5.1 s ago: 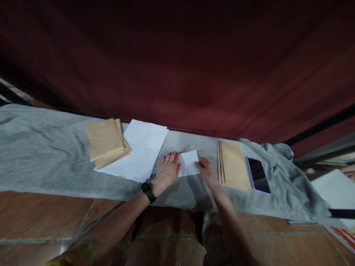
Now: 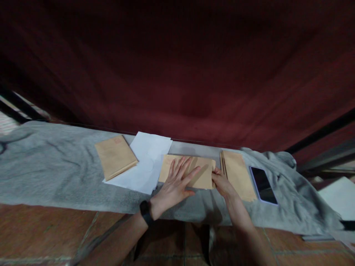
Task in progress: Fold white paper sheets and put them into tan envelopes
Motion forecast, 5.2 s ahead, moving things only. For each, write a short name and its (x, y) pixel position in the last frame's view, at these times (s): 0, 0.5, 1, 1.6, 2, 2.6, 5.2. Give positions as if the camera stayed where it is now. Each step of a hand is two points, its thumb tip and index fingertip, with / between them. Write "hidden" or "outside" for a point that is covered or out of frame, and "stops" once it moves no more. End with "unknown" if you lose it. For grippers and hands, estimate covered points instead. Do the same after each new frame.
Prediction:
folded white paper sheet: (199, 181) (199, 181) (199, 181) (199, 181) (199, 181) (200, 174) (215, 167)
tan envelope: (187, 172) (192, 180) (188, 176) (185, 175) (188, 177) (170, 166) (180, 171)
left hand: (194, 192)/(196, 167) (192, 194)/(203, 170) (190, 190)/(202, 168) (189, 188)/(198, 166) (186, 194)/(195, 168) (163, 177)/(171, 154) (169, 184)/(180, 159)

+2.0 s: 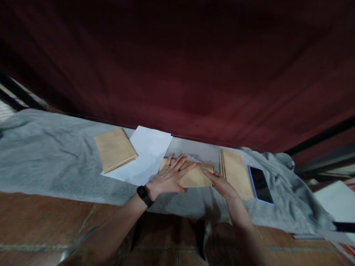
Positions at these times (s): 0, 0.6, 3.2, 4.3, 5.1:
folded white paper sheet: (192, 159) (195, 171) (201, 164) hidden hidden
tan envelope: (187, 173) (170, 161) (179, 167) (177, 166) (175, 166)
left hand: (184, 190)/(195, 165) (162, 172)/(171, 149) (168, 179)/(179, 155) (171, 180)/(182, 156) (170, 180)/(181, 158)
right hand: (204, 174)/(202, 173) (204, 170)/(209, 172) (197, 166)/(196, 160) (194, 172)/(195, 175) (194, 173)/(192, 173)

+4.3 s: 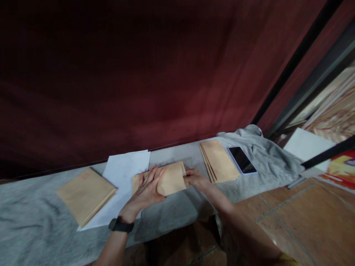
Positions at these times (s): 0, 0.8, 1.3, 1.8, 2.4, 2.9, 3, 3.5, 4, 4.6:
tan envelope: (161, 180) (160, 181) (161, 183) (158, 178) (168, 172) (164, 174) (164, 174) (163, 174) (169, 172) (167, 171)
left hand: (162, 197)/(164, 168) (161, 197)/(164, 170) (162, 199)/(165, 172) (171, 190)/(178, 174) (175, 189)/(185, 178) (181, 196)/(183, 186) (179, 196)/(183, 186) (181, 198)/(183, 191) (181, 200)/(183, 194) (180, 190)/(178, 176)

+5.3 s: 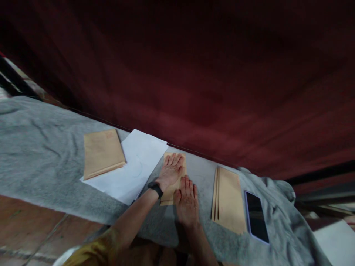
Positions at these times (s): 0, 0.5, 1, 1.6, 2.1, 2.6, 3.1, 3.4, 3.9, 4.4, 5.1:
left hand: (182, 168)/(183, 159) (184, 172)/(187, 164) (185, 190)/(186, 176) (175, 197)/(181, 184) (175, 203)/(179, 184) (173, 201)/(178, 185) (174, 204)/(179, 193) (172, 202)/(179, 194) (167, 189)/(173, 177) (165, 187)/(172, 177) (177, 198)/(182, 184)
right hand: (179, 191)/(183, 179) (180, 192)/(183, 180) (185, 194)/(183, 181) (176, 202)/(178, 186) (184, 199)/(184, 185) (184, 192)/(183, 179) (177, 181)/(178, 170) (178, 174)/(180, 164) (178, 175)/(181, 165) (188, 182)/(185, 176) (178, 174)/(181, 164)

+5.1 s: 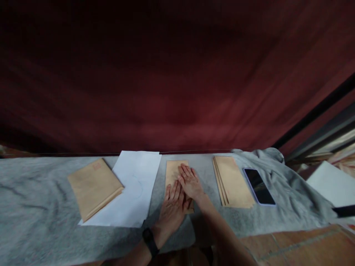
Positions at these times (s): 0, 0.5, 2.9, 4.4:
left hand: (185, 201)/(186, 186) (187, 208)/(184, 189) (181, 205)/(175, 186) (187, 194)/(191, 181)
right hand: (179, 177)/(179, 168) (181, 177)/(184, 166) (184, 204)/(184, 188) (192, 187)/(184, 188)

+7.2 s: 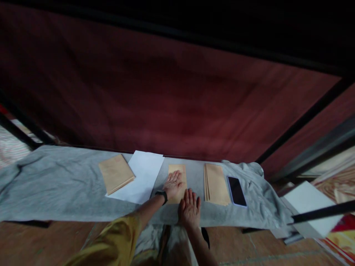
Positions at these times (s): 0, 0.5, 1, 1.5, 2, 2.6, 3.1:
left hand: (182, 184)/(181, 175) (184, 177)/(185, 169) (177, 204)/(183, 194) (171, 217)/(176, 203) (173, 214)/(175, 201) (183, 183)/(185, 175) (185, 179)/(185, 171)
right hand: (184, 201)/(186, 191) (184, 200)/(186, 190) (185, 201)/(186, 191) (176, 207)/(178, 197) (182, 212)/(185, 201) stops

